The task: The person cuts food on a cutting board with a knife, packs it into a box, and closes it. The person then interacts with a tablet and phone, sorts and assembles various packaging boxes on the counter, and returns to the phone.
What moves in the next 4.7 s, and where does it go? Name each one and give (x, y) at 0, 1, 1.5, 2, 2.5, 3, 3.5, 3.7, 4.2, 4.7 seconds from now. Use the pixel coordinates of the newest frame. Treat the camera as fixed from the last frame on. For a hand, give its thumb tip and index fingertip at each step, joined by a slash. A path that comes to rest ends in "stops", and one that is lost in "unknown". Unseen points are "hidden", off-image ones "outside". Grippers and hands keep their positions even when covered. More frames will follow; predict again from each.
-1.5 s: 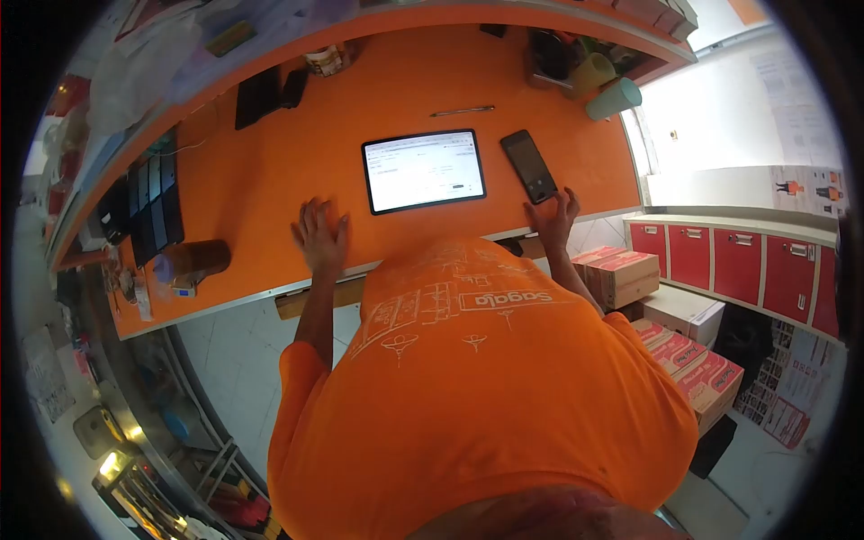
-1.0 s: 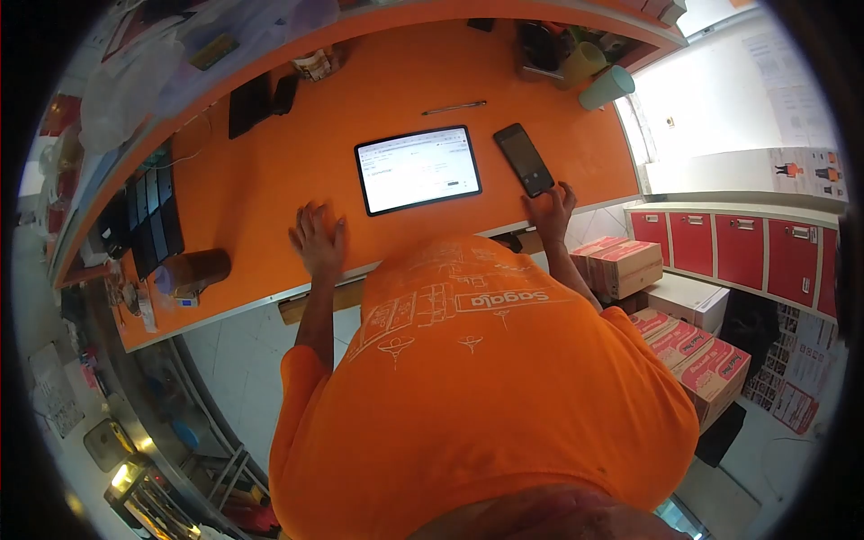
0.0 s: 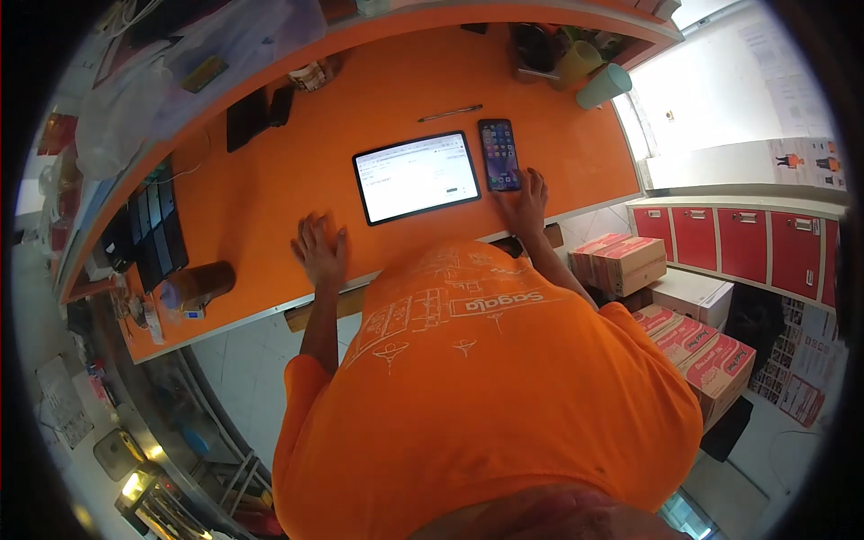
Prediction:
right hand: (498, 195)/(521, 172) (519, 177)/(520, 160) (519, 175)/(521, 156) (517, 175)/(521, 155) (520, 185)/(524, 159) (518, 184)/(521, 160) (507, 176)/(510, 165) (501, 179)/(506, 166) (508, 177)/(516, 163) (527, 195)/(534, 184)

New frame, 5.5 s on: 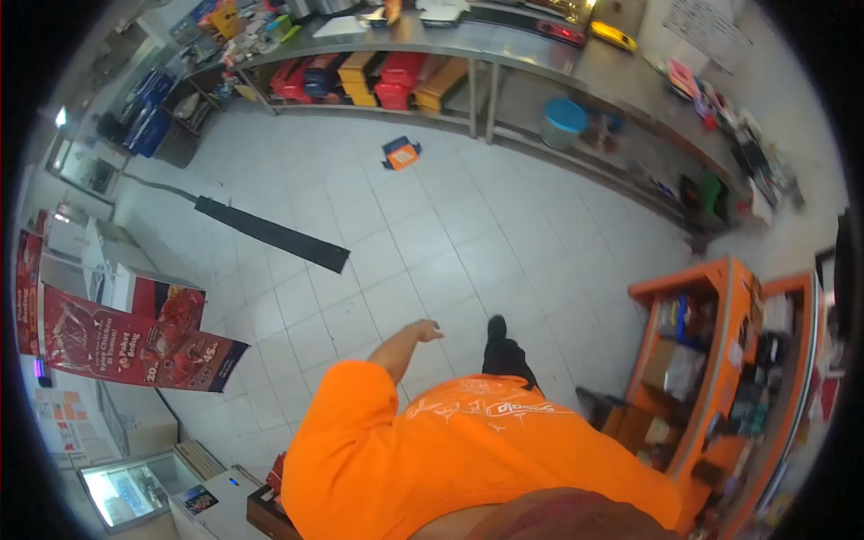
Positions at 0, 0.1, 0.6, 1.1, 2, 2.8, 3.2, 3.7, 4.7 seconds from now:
navy and orange takeaway box: (401, 154) (401, 154) (401, 154) (397, 155) (319, 96) (229, 91) (214, 76) (214, 67) hidden
stack of navy takeaway boxes: hidden hidden hidden hidden hidden (263, 11) (263, 11) (266, 11) (218, 22)
left hand: (445, 337)/(438, 328) (439, 304)/(433, 298) (385, 177)/(374, 183) (362, 142)/(348, 145) (289, 84)/(302, 82) (211, 74)/(213, 79) (199, 62)/(200, 66) (203, 56)/(207, 57) (214, 27)/(219, 21)
right hand: (566, 388)/(569, 390) (551, 357)/(554, 363) (425, 125)/(433, 116) (388, 135)/(374, 128) (296, 65)/(287, 60) (235, 55)/(234, 56) (218, 33)/(216, 31) (257, 16)/(263, 14) (213, 21)/(215, 21)

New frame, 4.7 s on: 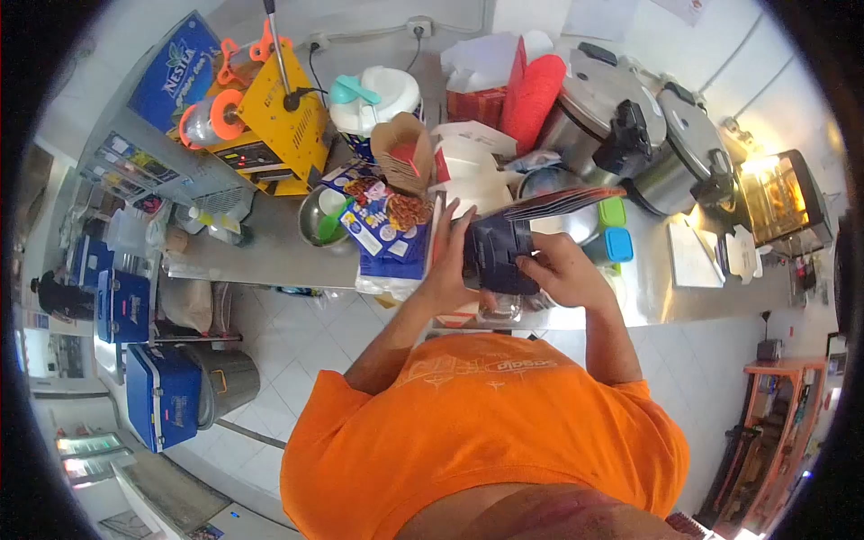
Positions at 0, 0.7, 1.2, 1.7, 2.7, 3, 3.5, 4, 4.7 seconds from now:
stack of navy takeaway boxes: (505, 248) (527, 307) (540, 323) (515, 285) (475, 100) hidden hidden hidden hidden
small stack of navy takeaway boxes: hidden hidden hidden (726, 260) (664, 162) (483, 52) (460, 114) (469, 119) (458, 103)
left hand: (492, 278)/(463, 211) (520, 358)/(516, 268) (527, 370)/(539, 276) (496, 336)/(477, 249) (492, 125)/(490, 96) (484, 157)/(483, 153) (465, 161)/(469, 153) (471, 168)/(468, 154) (480, 129)/(477, 128)
right hand: (524, 265)/(519, 257) (544, 320)/(527, 308) (550, 326)/(528, 320) (738, 277)/(735, 265) (613, 185)/(613, 169) (501, 74)/(509, 68) (483, 117)/(491, 119) (491, 123)/(499, 126) (535, 91)/(538, 86)

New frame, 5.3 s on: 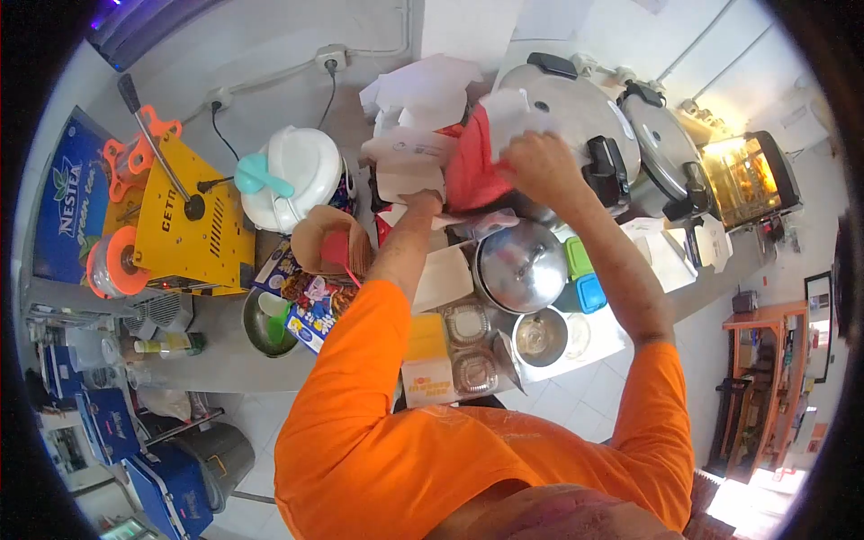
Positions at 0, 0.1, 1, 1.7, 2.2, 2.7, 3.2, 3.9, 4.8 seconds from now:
tall stack of red takeaway boxes: (481, 159) (481, 158) (495, 159) (565, 326) (292, 388) (210, 384) (200, 384) stops
steel bowl with green scoop: (271, 321) (271, 321) (267, 323) (271, 321) (238, 348) (204, 351) (202, 344) hidden hidden
stack of blue printed packaging sleeves: (319, 316) (319, 316) (319, 316) (319, 316) (319, 316) (319, 316) (319, 316) (339, 337) (347, 331)
left hand: (435, 202)/(432, 197) (433, 199)/(427, 190) (297, 342)/(287, 346) (279, 348)/(282, 356) (226, 374)/(225, 371) (198, 382)/(202, 381) (273, 420)/(280, 411) (323, 347)/(319, 342) (327, 330)/(330, 325)
right hand: (509, 176)/(510, 156) (507, 167)/(525, 133) (481, 190)/(530, 167) (544, 354)/(586, 322) (303, 430)/(283, 386) (237, 382)/(232, 332) (274, 309)/(271, 296) (325, 370)/(321, 347) (350, 343)/(373, 311)

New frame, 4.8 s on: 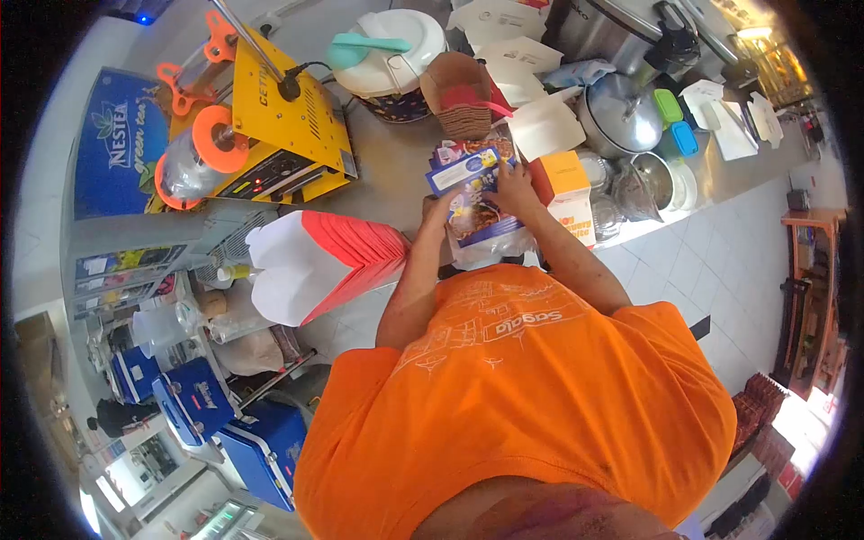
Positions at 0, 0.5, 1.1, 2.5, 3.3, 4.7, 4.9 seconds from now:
stack of blue printed packaging sleeves: (475, 189) (468, 202) (476, 204) (464, 188) (507, 197) (522, 190) (516, 191)
left hand: (459, 187)/(456, 186) (457, 223)/(445, 204) (467, 230)/(440, 207) (472, 234)/(432, 201) (456, 210)/(431, 179) (489, 208)/(475, 182) (481, 210)/(468, 190)
right hand: (484, 196)/(504, 160) (494, 198)/(517, 153) (502, 212)/(504, 159) (483, 204)/(475, 176) (536, 210)/(512, 178) (549, 226)/(533, 175) (545, 229)/(529, 173)

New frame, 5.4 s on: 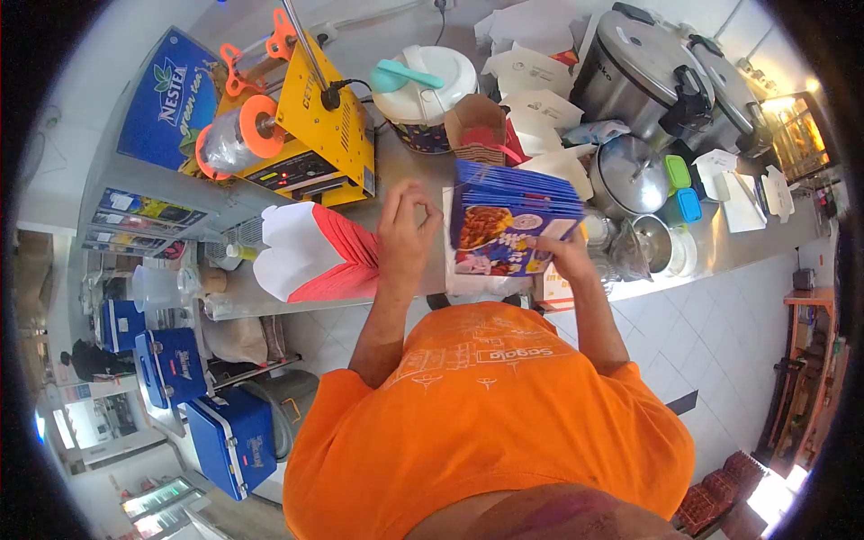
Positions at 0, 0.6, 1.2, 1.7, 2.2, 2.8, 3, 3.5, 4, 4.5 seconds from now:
stack of blue printed packaging sleeves: (512, 220) (566, 234) (534, 248) (533, 255) (547, 233) (521, 227) (519, 237) (510, 222) (481, 235) (478, 250)
left hand: (432, 208)/(428, 204) (487, 208)/(487, 203) (499, 218)/(510, 208) (487, 241)/(486, 232) (441, 225)/(445, 233) (459, 218)/(455, 192) (458, 219)/(462, 193) (461, 218)/(462, 217) (445, 258)/(450, 255) (435, 223)/(441, 218)
right hand: (532, 245)/(537, 212) (591, 260)/(592, 226) (563, 263)/(559, 216) (559, 269)/(552, 220) (571, 241)/(568, 210) (553, 237)/(548, 203) (553, 241)/(545, 203) (532, 231)/(531, 200) (487, 241)/(499, 203) (467, 248)/(466, 220)

